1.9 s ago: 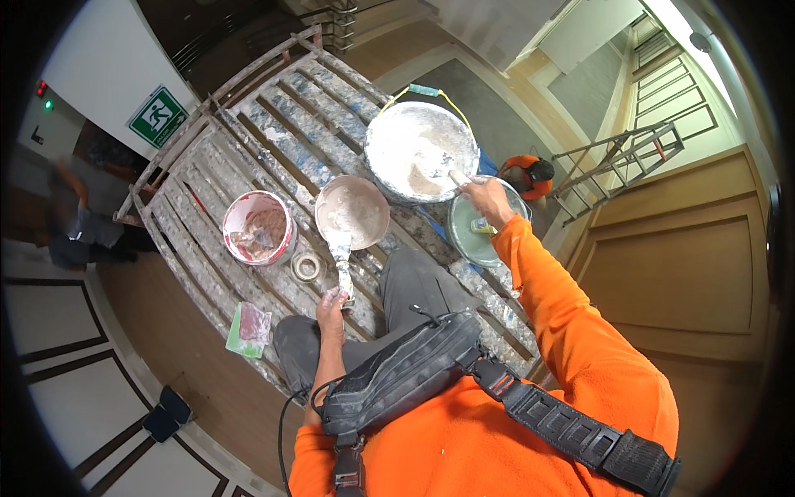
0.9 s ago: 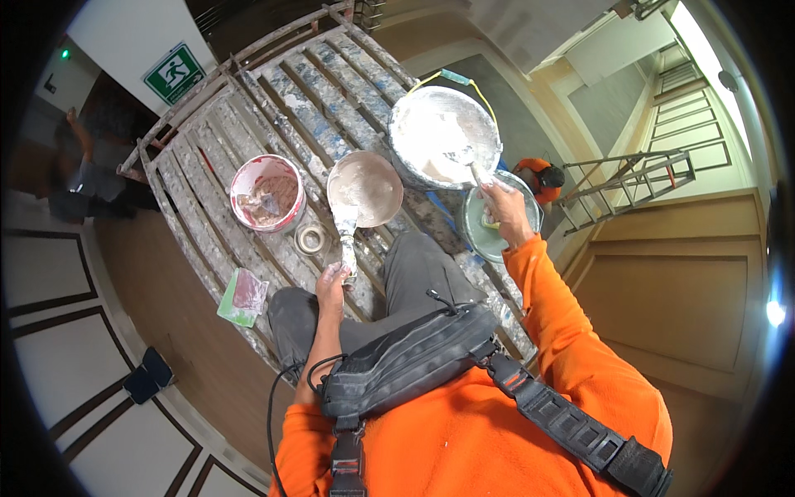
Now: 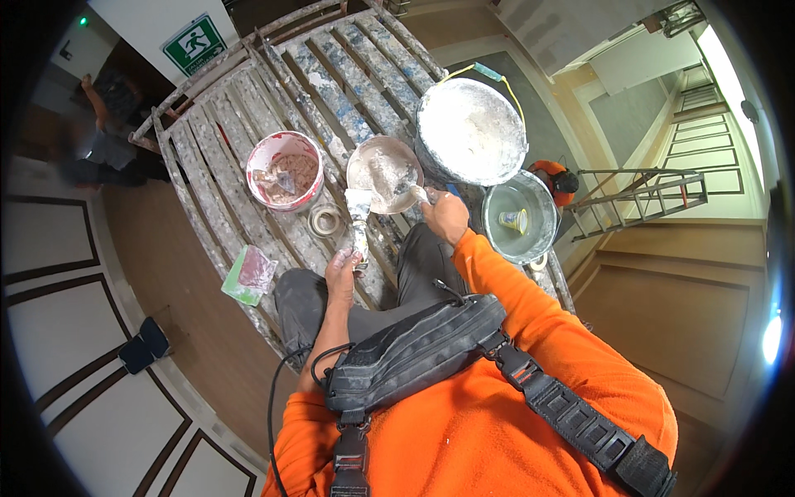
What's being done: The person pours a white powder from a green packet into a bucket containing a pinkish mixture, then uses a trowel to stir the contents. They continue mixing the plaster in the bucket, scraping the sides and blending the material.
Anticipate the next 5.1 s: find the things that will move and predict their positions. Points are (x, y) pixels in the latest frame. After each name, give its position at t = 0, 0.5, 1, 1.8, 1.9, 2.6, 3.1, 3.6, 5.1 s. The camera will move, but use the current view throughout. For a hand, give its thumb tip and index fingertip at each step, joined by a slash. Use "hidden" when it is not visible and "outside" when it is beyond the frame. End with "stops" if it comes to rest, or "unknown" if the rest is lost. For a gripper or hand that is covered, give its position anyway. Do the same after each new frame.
wooden-handled trowel: (411, 188) (413, 176) (409, 182) (413, 185) (407, 181) (427, 198) (421, 204) (431, 200) (469, 147)
plaster-coated putty knife: (359, 222) (363, 221) (362, 222) (359, 222) (361, 223) (372, 219) (391, 205) (365, 204) (361, 235)
left hand: (357, 253)/(357, 248) (359, 252)/(361, 248) (358, 251)/(359, 246) (355, 251)/(356, 247) (356, 251)/(357, 248) (371, 243)/(365, 235) (399, 225)/(384, 215) (365, 226)/(363, 202) (348, 259)/(347, 247)
right hand: (423, 204)/(427, 191) (437, 205)/(428, 180) (436, 207)/(422, 185) (440, 215)/(426, 195) (432, 205)/(419, 184) (446, 233)/(449, 209) (436, 245)/(440, 219) (445, 240)/(451, 212) (480, 153)/(483, 162)

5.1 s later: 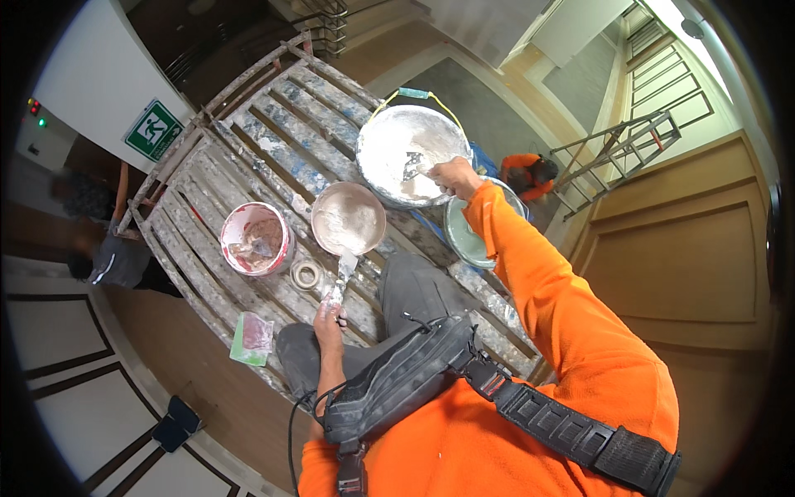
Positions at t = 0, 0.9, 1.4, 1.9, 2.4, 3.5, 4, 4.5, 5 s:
wooden-handled trowel: (421, 169) (392, 240) (375, 229) (385, 223) (437, 163) (423, 178) stops
plaster-coated putty knife: (342, 280) (333, 279) (332, 281) (335, 277) (347, 280) (385, 250) (383, 253) (380, 256) (367, 251)
left hand: (334, 305)/(332, 293) (328, 303)/(326, 292) (328, 303)/(326, 292) (331, 300)/(330, 290) (336, 295)/(347, 295) (123, 470)/(124, 495) unknown
right hand: (430, 173)/(435, 180) (426, 249)/(418, 249) (386, 230)/(391, 236) (404, 243)/(397, 225) (455, 194)/(459, 172) (375, 259)/(380, 246) (378, 267)/(388, 239) (381, 270)/(387, 258) (377, 265)/(382, 249)

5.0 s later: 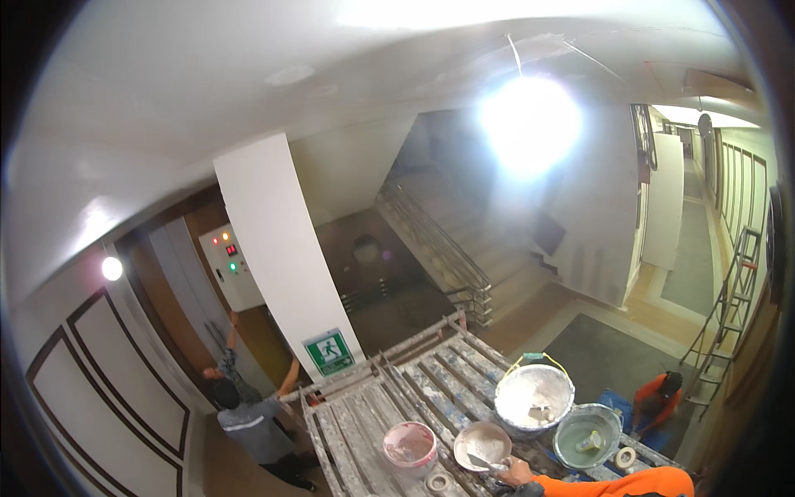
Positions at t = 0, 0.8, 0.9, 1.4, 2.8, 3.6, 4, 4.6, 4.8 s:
plaster-coated putty knife: (489, 465) (487, 433) (487, 441) (476, 431) (488, 445) stops
right hand: (495, 474)/(502, 465) (492, 437)/(492, 430) (489, 449)/(487, 440) (482, 440)/(471, 434) (496, 453)/(489, 446) (493, 451)/(491, 441) (487, 457)/(486, 449) (497, 451)/(488, 447) (486, 453)/(482, 449)

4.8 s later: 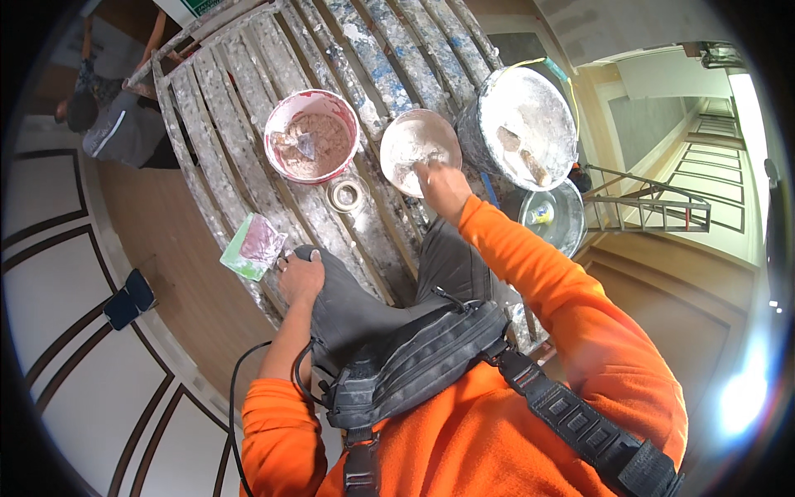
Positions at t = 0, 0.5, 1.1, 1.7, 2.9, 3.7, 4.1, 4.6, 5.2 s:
plaster-coated putty knife: (424, 166) (422, 170) (412, 167) (436, 171) (432, 166) (453, 178) (431, 185) (419, 174) (443, 175)
right hand: (428, 181)/(422, 171) (422, 183)/(418, 173) (425, 180)/(416, 167) (439, 184)/(446, 171) (438, 171)/(435, 156) (452, 189)/(469, 176) (429, 186)/(447, 184) (432, 196)/(425, 176) (447, 180)/(440, 164)

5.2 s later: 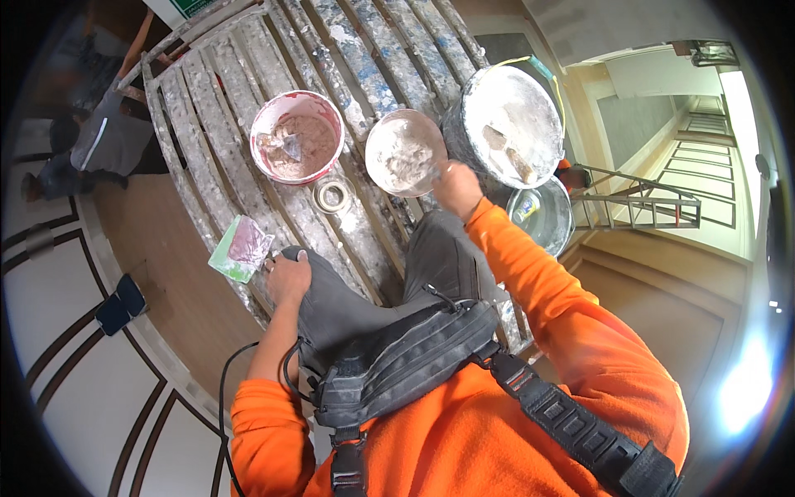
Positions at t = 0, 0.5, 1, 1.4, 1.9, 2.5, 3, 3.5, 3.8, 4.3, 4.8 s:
plaster-coated putty knife: (430, 174) (421, 155) (417, 157) (393, 147) (421, 135) (410, 178) (424, 166) (414, 148) (415, 185) (422, 198) (422, 198)
right hand: (434, 179)/(428, 164) (424, 173)/(414, 157) (428, 165)/(428, 154) (398, 164)/(392, 152) (431, 149)/(420, 138) (417, 198)/(420, 182) (430, 174)/(429, 163) (425, 158)/(419, 146) (429, 212)/(416, 190) (515, 159)/(518, 155) (494, 141)/(497, 156)

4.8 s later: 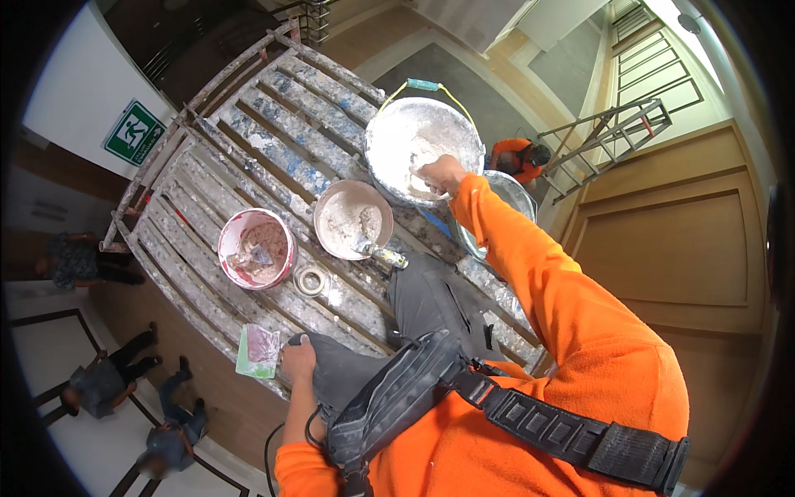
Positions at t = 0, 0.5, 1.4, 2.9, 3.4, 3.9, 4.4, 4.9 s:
wooden-handled trowel: (424, 171) (458, 182) (381, 228) (430, 178) stops
plaster-coated putty knife: (380, 252) (380, 252) (380, 252) (380, 252) (381, 245) (370, 210) (355, 205) (343, 215)
right hand: (420, 172)/(431, 183) (467, 179)/(464, 185) (396, 237)/(397, 246) (469, 199)/(461, 200) (390, 244)/(385, 233) (381, 214)/(387, 211) (366, 208)/(370, 209) (358, 226)/(356, 222)

